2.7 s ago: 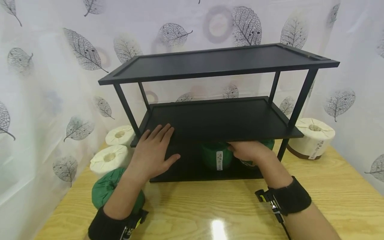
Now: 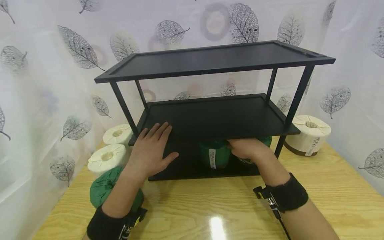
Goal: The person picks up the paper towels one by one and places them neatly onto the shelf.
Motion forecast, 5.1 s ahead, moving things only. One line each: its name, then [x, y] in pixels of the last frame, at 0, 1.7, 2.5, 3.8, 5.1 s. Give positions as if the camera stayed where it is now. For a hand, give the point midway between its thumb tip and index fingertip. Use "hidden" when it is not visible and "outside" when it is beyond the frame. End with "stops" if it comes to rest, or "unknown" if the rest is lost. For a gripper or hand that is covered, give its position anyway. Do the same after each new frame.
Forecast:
right hand: [222, 137] [216, 143] [216, 139] [215, 139] [220, 138]

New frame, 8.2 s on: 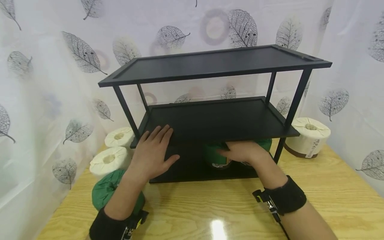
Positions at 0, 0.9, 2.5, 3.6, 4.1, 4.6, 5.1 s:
right hand: [216, 140] [221, 142] [213, 156] [220, 133] stops

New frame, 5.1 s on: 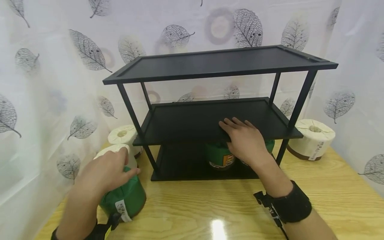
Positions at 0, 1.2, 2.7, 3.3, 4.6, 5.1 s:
green-wrapped paper roll: [122, 195] [134, 198] [165, 195] [169, 184] [173, 168] [173, 167]
left hand: [134, 170] [146, 187] [170, 200] [167, 189] [175, 167] [162, 172]

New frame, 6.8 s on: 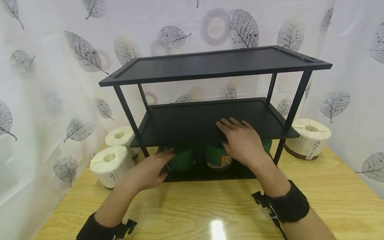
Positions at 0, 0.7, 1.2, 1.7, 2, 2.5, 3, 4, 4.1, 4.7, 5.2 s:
left hand: [171, 164] [189, 153] [186, 149] [183, 151] [181, 151] [186, 146] [183, 149] [185, 144] [185, 144] [183, 146] [178, 150]

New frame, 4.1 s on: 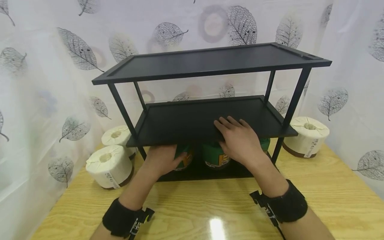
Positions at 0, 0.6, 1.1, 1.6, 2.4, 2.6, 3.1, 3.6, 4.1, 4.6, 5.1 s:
left hand: [183, 144] [180, 145] [176, 149] [181, 144] [176, 144] [177, 146] [181, 145] [178, 145] [184, 155] [174, 138] [175, 135]

